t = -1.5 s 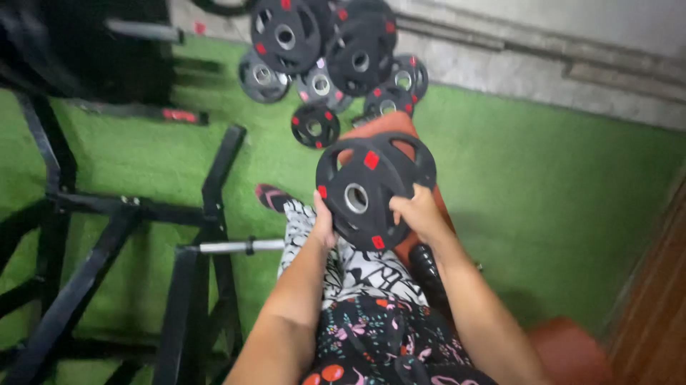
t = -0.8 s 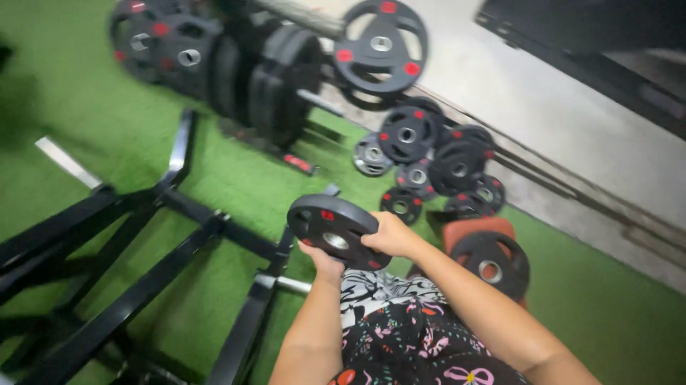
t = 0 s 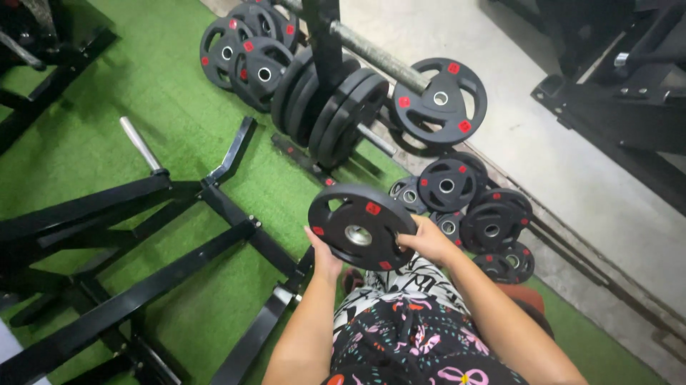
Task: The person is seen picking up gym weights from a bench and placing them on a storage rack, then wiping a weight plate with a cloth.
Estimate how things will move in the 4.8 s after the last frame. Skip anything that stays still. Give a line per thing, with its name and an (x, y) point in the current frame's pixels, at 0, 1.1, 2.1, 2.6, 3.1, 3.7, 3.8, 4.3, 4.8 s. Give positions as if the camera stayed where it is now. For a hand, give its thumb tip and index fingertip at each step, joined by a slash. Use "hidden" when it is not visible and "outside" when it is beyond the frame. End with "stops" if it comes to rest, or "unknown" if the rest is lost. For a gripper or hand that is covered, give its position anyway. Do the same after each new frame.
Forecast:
black weight plate with red labels: (361, 230) (435, 132) (450, 124) (445, 123) (446, 137) (409, 106) (397, 95) (359, 59) (354, 50)
left hand: (305, 227)/(333, 215) (378, 149)/(378, 151) (428, 164)/(410, 151) (415, 165)/(397, 152) (417, 179)/(394, 164) (386, 155)/(368, 139) (377, 142)/(358, 129) (353, 108)/(313, 80) (348, 98)/(310, 72)
right hand: (398, 240)/(394, 231) (463, 158)/(463, 158) (461, 139)/(454, 110) (457, 132)/(453, 114) (443, 155)/(457, 109) (417, 130)/(433, 86) (406, 119)/(422, 75) (379, 93)/(393, 50) (376, 81)/(390, 40)

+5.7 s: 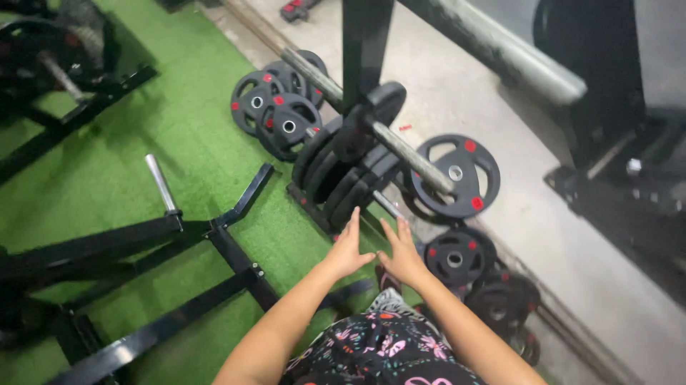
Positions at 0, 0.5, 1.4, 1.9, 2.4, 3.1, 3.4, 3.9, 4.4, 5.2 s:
left hand: (374, 258)/(352, 207) (434, 310)/(448, 256) outside outside outside outside outside outside outside outside
right hand: (380, 254)/(382, 219) (437, 308)/(455, 275) outside outside outside outside outside outside outside outside

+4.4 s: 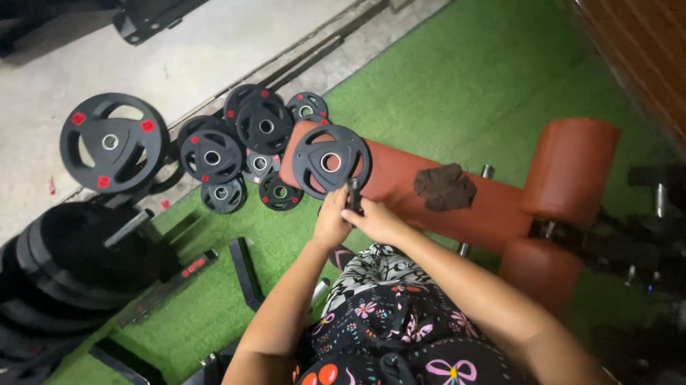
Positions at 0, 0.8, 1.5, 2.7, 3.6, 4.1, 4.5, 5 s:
black spray bottle: (353, 201) (319, 227) (312, 229) (311, 234) (294, 224) (296, 232) (315, 225) (349, 215)
brown cloth: (445, 187) (413, 187) (349, 175) (331, 211) (325, 208) (329, 188) (330, 177) (355, 166)
left hand: (355, 217)/(347, 181) (317, 222)/(303, 205) (308, 212)/(295, 180) (297, 230)/(288, 214) (276, 218)/(261, 202) (276, 226)/(260, 205) (296, 227)/(280, 203) (328, 203)/(318, 173)
right hand: (344, 211)/(349, 206) (415, 201)/(413, 198) (355, 180)/(350, 172) (335, 203)/(338, 193) (327, 196)/(329, 186) (329, 179)/(331, 173) (333, 170)/(337, 163) (357, 159)/(364, 152)

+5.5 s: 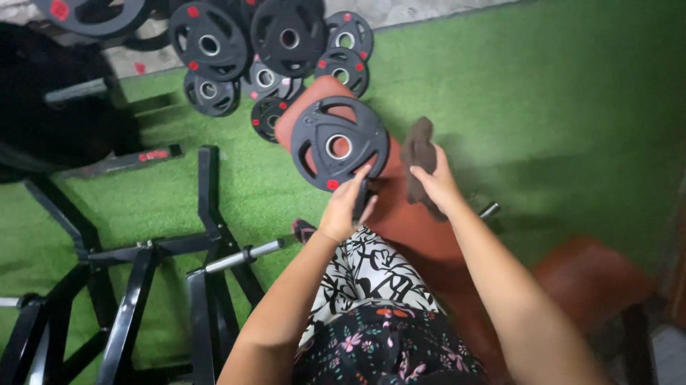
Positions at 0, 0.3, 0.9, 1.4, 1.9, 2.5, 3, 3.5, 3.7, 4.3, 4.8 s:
black spray bottle: (361, 201) (315, 197) (310, 199) (310, 197) (306, 204) (305, 204) (305, 206) (307, 209) (309, 210) (301, 216) (292, 221)
brown cloth: (422, 163) (390, 97) (366, 115) (340, 151) (315, 129) (328, 122) (310, 108) (367, 128) (378, 93) (357, 155) (351, 154)
left hand: (376, 202)/(368, 165) (323, 198)/(316, 167) (318, 205)/(310, 173) (319, 204)/(308, 170) (316, 210)/(302, 177) (315, 208)/(298, 177) (314, 210)/(299, 181) (317, 214)/(302, 183) (319, 218)/(304, 186) (310, 223)/(303, 190) (301, 229)/(297, 196)
right hand: (414, 167)/(429, 144) (385, 118)/(389, 87) (382, 141)/(361, 133) (353, 179)/(333, 174) (315, 154)/(299, 133) (312, 152)/(297, 138) (304, 139)/(293, 135) (380, 154)/(372, 158) (390, 120)/(380, 89) (359, 176)/(339, 164) (340, 184)/(331, 154)

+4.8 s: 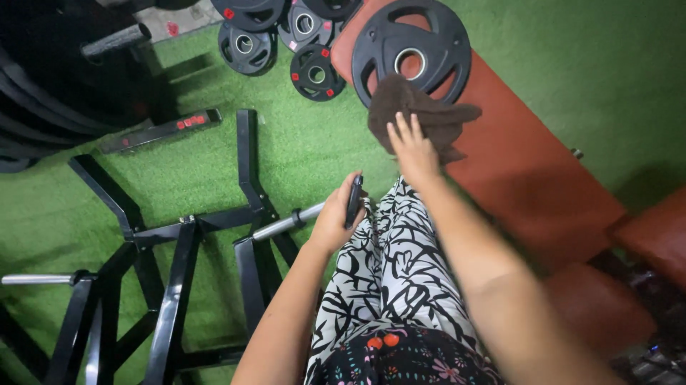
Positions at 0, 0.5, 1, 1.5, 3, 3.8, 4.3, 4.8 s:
black spray bottle: (354, 202) (362, 188) (377, 175) (376, 181) (356, 193) (341, 200) (342, 200) (362, 196)
brown cloth: (416, 118) (495, 69) (424, 131) outside (433, 101) (391, 76) (386, 102) (431, 115)
left hand: (364, 211)/(359, 172) (372, 199)/(367, 158) (386, 185)/(377, 139) (387, 189)/(375, 146) (368, 201)/(352, 160) (351, 210)/(340, 171) (353, 209)/(341, 172) (373, 205)/(363, 164)
right hand: (401, 156)/(392, 120) (508, 65)/(522, 30) (413, 165)/(396, 138) (424, 63)/(410, 23) (421, 136)/(422, 106) (382, 111)/(372, 68) (389, 127)/(376, 120) (424, 136)/(421, 127)

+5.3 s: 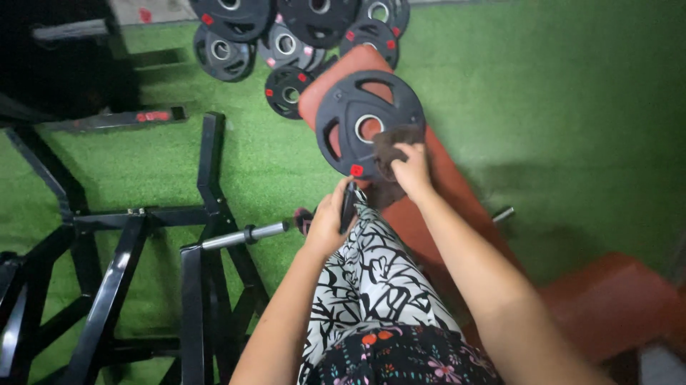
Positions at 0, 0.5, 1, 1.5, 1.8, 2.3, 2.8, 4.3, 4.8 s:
black spray bottle: (347, 206) (343, 211) (346, 201) (351, 198) (348, 198) (348, 204) (365, 260) (511, 294) (489, 262)
brown cloth: (396, 155) (410, 123) (419, 123) (406, 75) (384, 77) (411, 110) (379, 235) (492, 307) (422, 321)
left hand: (356, 216)/(348, 173) (353, 219)/(340, 179) (357, 208)/(344, 168) (359, 207)/(352, 166) (357, 209)/(348, 168) (357, 216)/(351, 171) (369, 271)/(385, 233) (476, 321)/(491, 302) (419, 337)/(424, 316)
right hand: (397, 164)/(395, 147) (380, 141)/(379, 130) (376, 140)/(379, 129) (390, 90)/(390, 50) (380, 104)/(367, 76) (400, 135)/(401, 126) (395, 224)/(395, 202) (504, 301)/(517, 277) (502, 255)/(513, 231)

